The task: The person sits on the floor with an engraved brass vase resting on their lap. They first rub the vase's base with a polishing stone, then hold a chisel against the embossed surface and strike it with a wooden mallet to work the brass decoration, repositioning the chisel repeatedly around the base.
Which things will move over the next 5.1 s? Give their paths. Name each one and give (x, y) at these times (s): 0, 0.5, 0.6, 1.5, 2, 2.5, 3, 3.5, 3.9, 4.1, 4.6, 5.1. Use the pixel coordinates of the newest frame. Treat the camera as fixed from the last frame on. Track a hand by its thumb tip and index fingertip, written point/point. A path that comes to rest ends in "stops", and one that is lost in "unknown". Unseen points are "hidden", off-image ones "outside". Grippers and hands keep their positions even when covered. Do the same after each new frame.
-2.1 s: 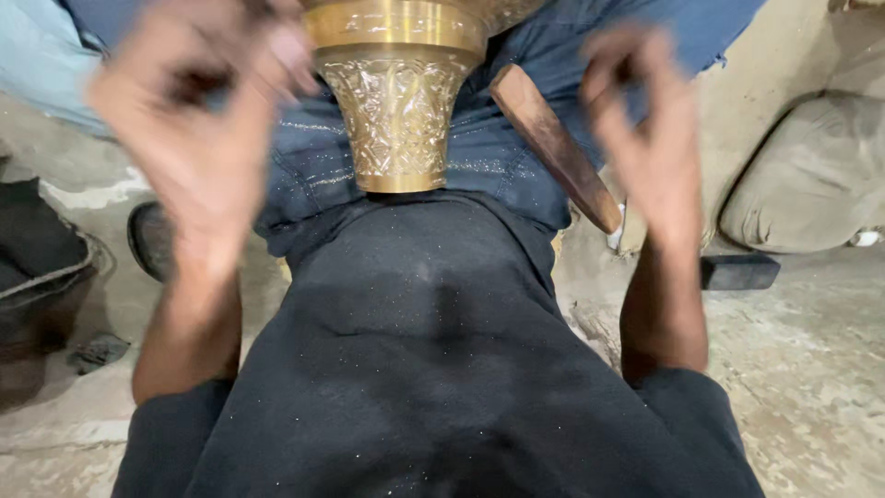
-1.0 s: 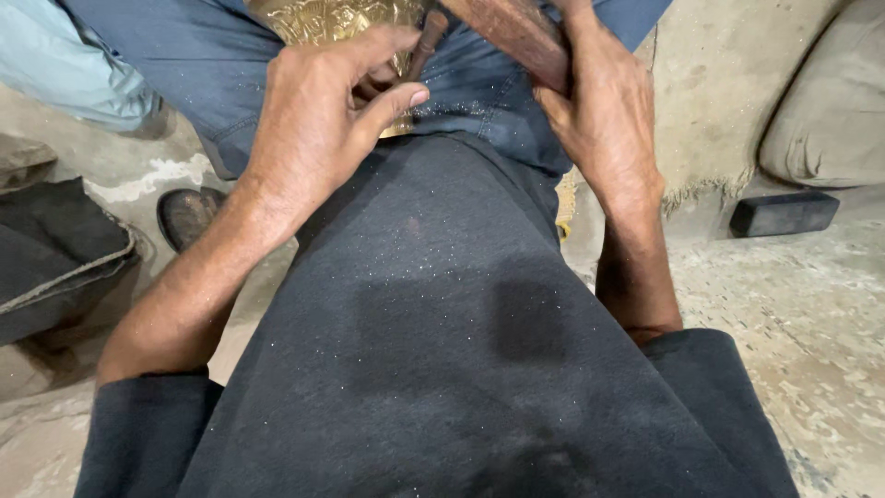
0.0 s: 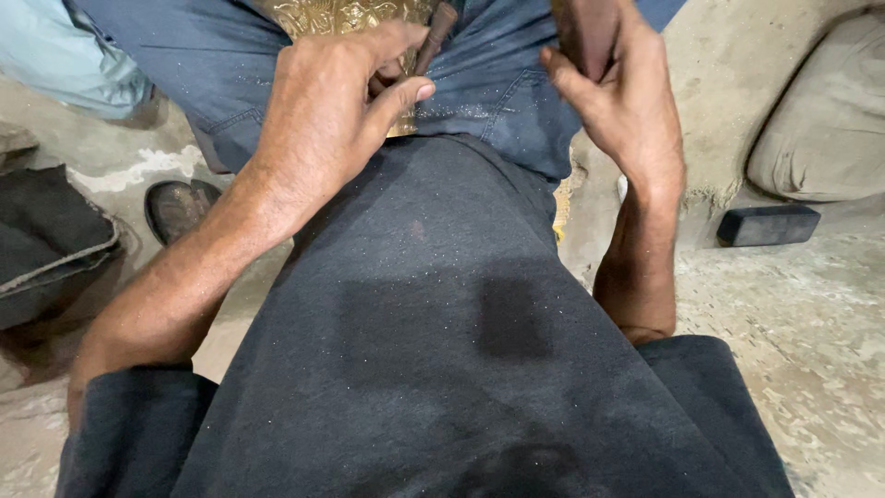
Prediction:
small metal chisel: (427, 53) (422, 61) (421, 55) (419, 58) (414, 58) (412, 60) (411, 58) (406, 58) (404, 58) (403, 59) (403, 60) (396, 60)
wooden mallet stick: (586, 30) (518, 30) (563, 20) (587, 13) (514, 19) (508, 20) (560, 1) (504, 12) outside outside outside outside
left hand: (427, 90)/(422, 42) (424, 92)/(415, 49) (422, 90)/(414, 42) (420, 88)/(413, 41) (419, 87)/(410, 50) (415, 88)/(406, 48) (414, 90)/(402, 45) (410, 92)/(398, 48) (410, 89)/(401, 44) (410, 92)/(398, 47) (407, 88)/(399, 43) (405, 87)/(395, 37)
right hand: (550, 70)/(582, 27) (551, 75)/(565, 2) (546, 60)/outside (550, 42)/outside (545, 57)/(576, 17) (550, 60)/(554, 4) (545, 26)/(580, 3) (558, 56)/outside (565, 29)/outside (556, 45)/outside (556, 39)/outside (553, 46)/outside

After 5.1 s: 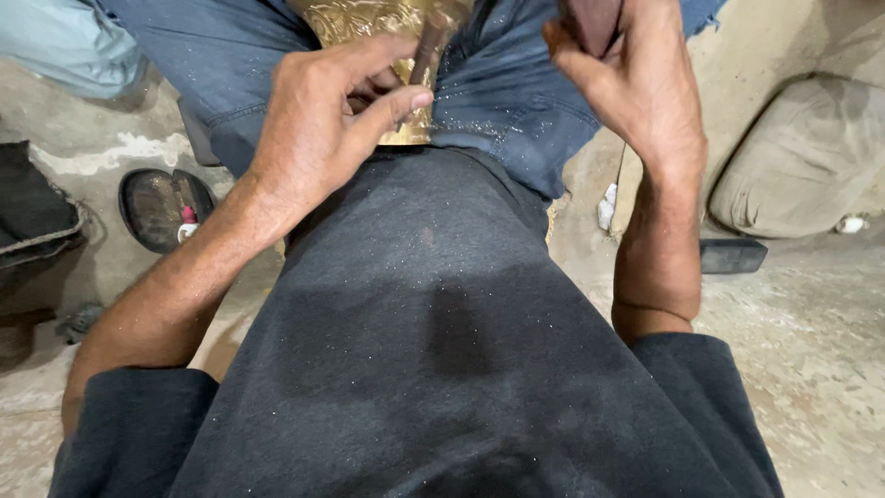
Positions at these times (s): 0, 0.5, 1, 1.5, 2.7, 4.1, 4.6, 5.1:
wooden mallet stick: (595, 21) (516, 25) (513, 24) (556, 13) (567, 10) (510, 0) outside outside
right hand: (563, 75)/(569, 11) (564, 65)/(576, 4) (555, 61)/(572, 6) (571, 59)/(582, 7) (546, 36)/outside (575, 25)/outside (551, 13)/outside unknown

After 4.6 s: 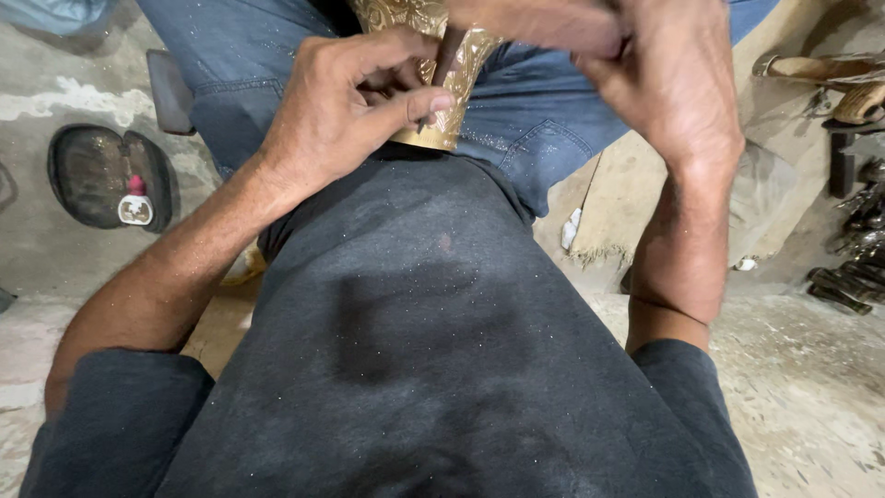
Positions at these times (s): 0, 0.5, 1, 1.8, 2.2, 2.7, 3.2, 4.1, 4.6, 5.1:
small metal chisel: (442, 72) (446, 70) (445, 68) (446, 71) (447, 70) (443, 63) (439, 61) (431, 62) (429, 61) (421, 60)
wooden mallet stick: (542, 19) (578, 11) (619, 1) (548, 6) (544, 1) outside outside outside outside outside

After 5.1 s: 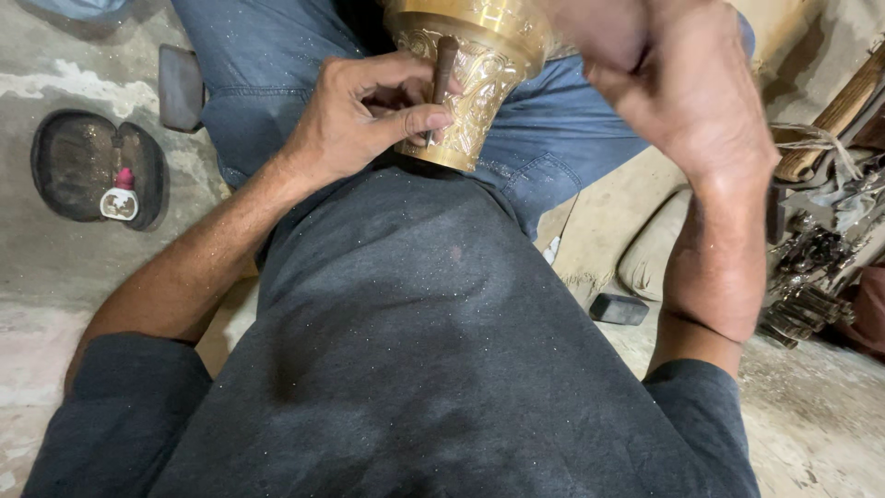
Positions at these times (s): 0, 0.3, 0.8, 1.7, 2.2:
engraved brass vase: (470, 44) (470, 44) (470, 44) (470, 44) (484, 56)
small metal chisel: (440, 87) (435, 91) (429, 86) (420, 88) (258, 12)
wooden mallet stick: (597, 28) (535, 37) (533, 30) (523, 40) (446, 30)
left hand: (442, 119)/(444, 94) (437, 118)/(436, 95) (432, 118)/(437, 92) (419, 105)/(418, 88) (275, 15)/(269, 1)
right hand: (606, 60)/(621, 7) (600, 78)/(606, 17) (597, 64)/(599, 15) (590, 74)/(587, 16) (390, 145)/(518, 41)

